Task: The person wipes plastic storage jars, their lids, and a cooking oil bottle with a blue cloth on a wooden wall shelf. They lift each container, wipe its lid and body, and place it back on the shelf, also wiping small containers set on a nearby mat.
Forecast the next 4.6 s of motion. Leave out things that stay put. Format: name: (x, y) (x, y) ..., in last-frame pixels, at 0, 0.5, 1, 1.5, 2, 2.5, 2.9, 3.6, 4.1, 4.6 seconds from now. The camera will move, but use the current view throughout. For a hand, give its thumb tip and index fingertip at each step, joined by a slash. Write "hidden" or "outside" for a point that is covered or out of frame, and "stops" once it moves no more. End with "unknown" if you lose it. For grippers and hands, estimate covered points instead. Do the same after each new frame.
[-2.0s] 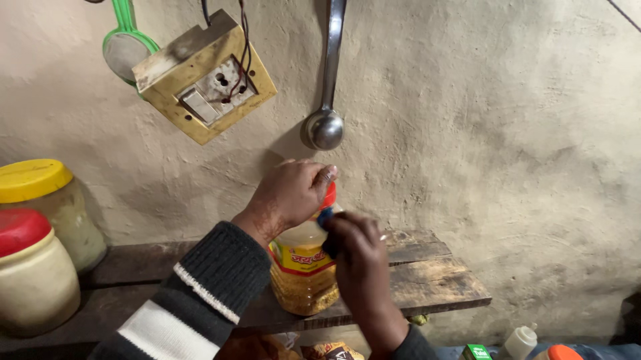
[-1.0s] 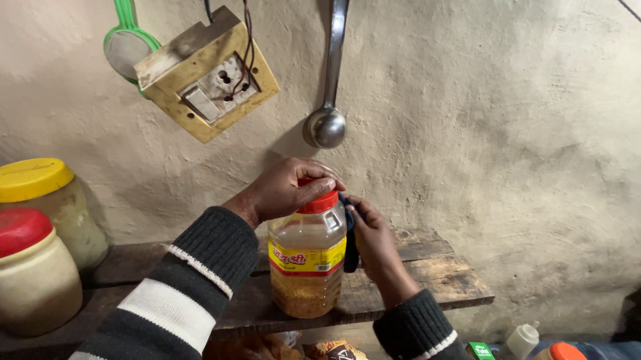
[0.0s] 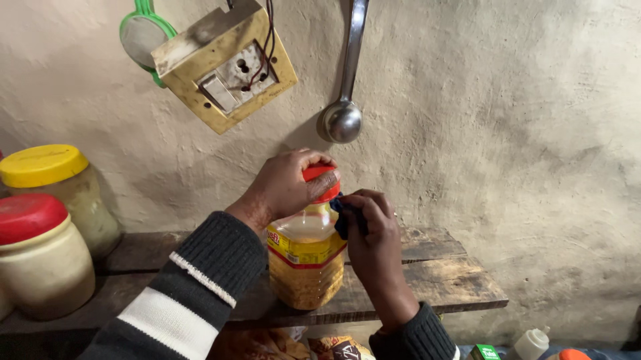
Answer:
dark blue cloth: (346, 216) (355, 232) (351, 247) (345, 227) (352, 232) (350, 227) (354, 232) (357, 231) (357, 236) (357, 224)
left hand: (337, 177)/(329, 167) (334, 186)/(343, 177) (340, 174)/(321, 178) (352, 181)/(339, 175) (349, 184)/(339, 176) (345, 187)/(344, 182) (340, 189)/(347, 183) stops
right hand: (350, 213)/(344, 202) (358, 204)/(349, 198) (360, 228)/(354, 216) (352, 225)/(347, 211) (362, 220)/(352, 205) (361, 225)/(354, 211) (359, 216)/(351, 200) (370, 231)/(355, 209) (364, 216)/(356, 206) (367, 220)/(361, 208)

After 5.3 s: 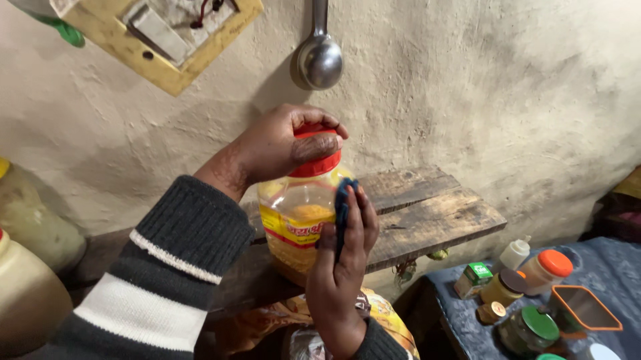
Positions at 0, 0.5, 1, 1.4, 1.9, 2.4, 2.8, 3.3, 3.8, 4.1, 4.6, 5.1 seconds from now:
clear lentil jar with red lid and yellow label: (303, 212) (302, 212) (307, 212) (304, 210) (307, 210) (307, 209) (307, 210) (306, 210) (306, 209) (304, 208) (303, 210) (275, 210)
dark blue cloth: (344, 208) (337, 224) (332, 272) (341, 208) (345, 258) (346, 260) (341, 271) (343, 272) (344, 269) (336, 276) (350, 264) (311, 275)
left hand: (339, 145)/(341, 136) (341, 146)/(343, 139) (339, 146)/(342, 140) (337, 144)/(341, 137) (339, 145)/(343, 138) (338, 144)/(342, 136) (339, 143)/(343, 135) (338, 142)/(342, 136) (337, 143)/(341, 135) (336, 143)/(340, 134) (336, 152)/(338, 138) (326, 153)/(282, 121)
right hand: (331, 227)/(348, 193) (347, 232)/(359, 193) (330, 277)/(348, 243) (334, 233)/(347, 198) (357, 233)/(357, 216) (356, 240)/(356, 230) (351, 242)/(352, 236) (351, 250)/(351, 243) (357, 241)/(356, 232) (339, 269)/(337, 260) (352, 219)/(345, 215) (308, 258)/(309, 243)

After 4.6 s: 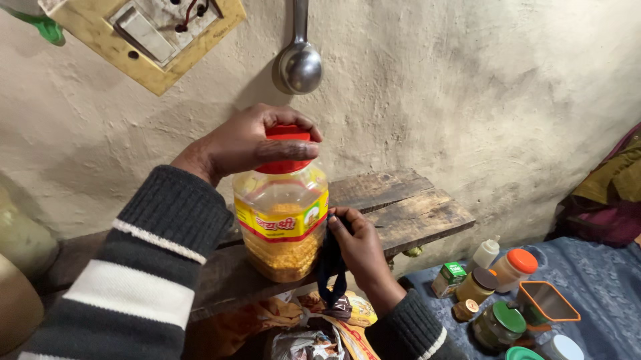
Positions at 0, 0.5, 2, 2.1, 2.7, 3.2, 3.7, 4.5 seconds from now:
clear lentil jar with red lid and yellow label: (282, 207) (255, 209) (254, 216) stops
dark blue cloth: (330, 262) (290, 272) (290, 265) (281, 263) (280, 266) (277, 221) (290, 239) (256, 218)
left hand: (314, 152)/(316, 140) (305, 154)/(263, 123) (277, 172)/(278, 146) (278, 172)/(277, 146) (276, 173)/(278, 147) (284, 165)/(281, 148) stops
right hand: (331, 219)/(325, 215) (288, 256)/(289, 241) (294, 242)/(295, 230) (279, 261)/(281, 252) (281, 264)/(280, 254) (270, 233)/(274, 230) (295, 198)/(292, 192) (269, 246)/(243, 226)

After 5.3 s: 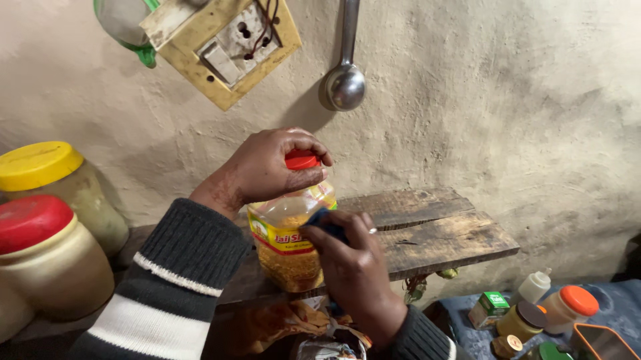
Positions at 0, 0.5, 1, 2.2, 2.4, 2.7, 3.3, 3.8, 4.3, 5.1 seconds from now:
clear lentil jar with red lid and yellow label: (292, 224) (297, 230) (287, 225) (276, 224) (277, 227) (279, 228) (278, 226) (278, 227) (274, 220) (263, 216)
dark blue cloth: (324, 225) (346, 261) (326, 282) (318, 274) (315, 229) (321, 263) (316, 265) (321, 266) (323, 264) (312, 252)
left hand: (324, 177)/(325, 161) (320, 189)/(325, 171) (303, 171)/(287, 142) (290, 179)/(292, 150) (290, 182)/(295, 154) (290, 178)/(295, 154) (288, 177)/(293, 154) (289, 180)/(293, 155) (272, 157)/(260, 122) (276, 183)/(240, 141)
right hand: (318, 241)/(303, 225) (338, 198)/(326, 192) (328, 220)/(327, 214) (320, 225)/(319, 206) (322, 191)/(318, 171) (328, 176)/(297, 182) (291, 295)/(332, 247) (327, 247)/(323, 223) (327, 257)/(320, 229) (306, 229)/(298, 218)

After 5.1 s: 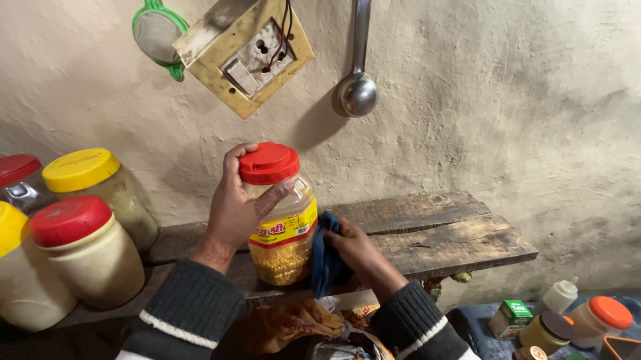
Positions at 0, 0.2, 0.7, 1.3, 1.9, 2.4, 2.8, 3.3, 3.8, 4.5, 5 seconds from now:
clear lentil jar with red lid and yellow label: (279, 217) (282, 217) (280, 217) (281, 219) (284, 221) (282, 223) (268, 215) (293, 200) (298, 199) (355, 239) (444, 331)
dark blue cloth: (327, 254) (333, 249) (305, 267) (332, 251) (323, 266) (317, 269) (335, 248) (338, 287) (378, 281) (436, 325) (571, 306)
left hand: (291, 186)/(258, 147) (284, 191)/(263, 146) (278, 194)/(263, 147) (274, 196)/(265, 146) (248, 210)/(239, 174) (289, 239)/(238, 186) (258, 234)/(224, 197) (298, 238)/(224, 191) (293, 201)/(265, 164) (349, 271)/(314, 190) outside/(392, 257)
right hand: (321, 231)/(313, 221) (329, 225)/(318, 219) (293, 259)/(329, 215) (325, 225)/(319, 205) (332, 232)/(328, 220) (333, 218)/(317, 214) (357, 214)/(330, 219) (378, 241)/(336, 225) (381, 254)/(373, 242) (437, 291)/(427, 284) (588, 276)/(564, 240)

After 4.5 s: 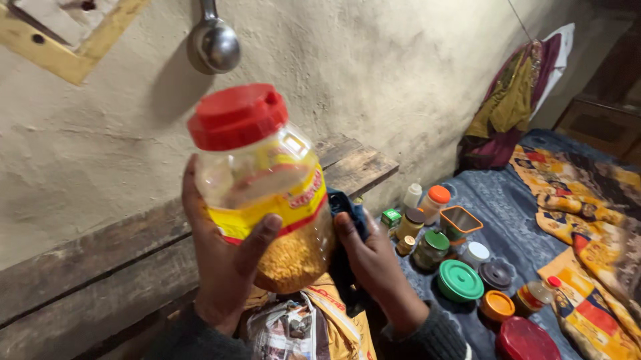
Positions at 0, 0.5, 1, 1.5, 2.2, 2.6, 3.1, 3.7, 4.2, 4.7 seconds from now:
clear lentil jar with red lid and yellow label: (264, 192) (357, 242) (373, 228) (409, 220) (494, 207) (533, 199) (565, 202) (566, 206) (556, 209) (534, 215)
dark blue cloth: (347, 245) (432, 184) (413, 170) (452, 166) (539, 168) (582, 168) (612, 177) (607, 190) (591, 196) (550, 205)
left hand: (271, 221)/(201, 158) (373, 280)/(299, 202) (388, 266)/(313, 192) (424, 258)/(347, 188) (505, 243)/(431, 176) (543, 235)/(480, 166) (572, 239)/(519, 171) (558, 240)/(533, 176) (543, 233)/(528, 184) (517, 221)/(515, 198)
right hand: (341, 218)/(331, 217) (439, 156)/(417, 142) (384, 223)/(386, 135) (423, 212)/(417, 137) (514, 199)/(503, 141) (556, 188)/(549, 143) (581, 196)/(584, 156) (578, 199)/(594, 169) (562, 199)/(580, 178) (532, 211)/(551, 190)

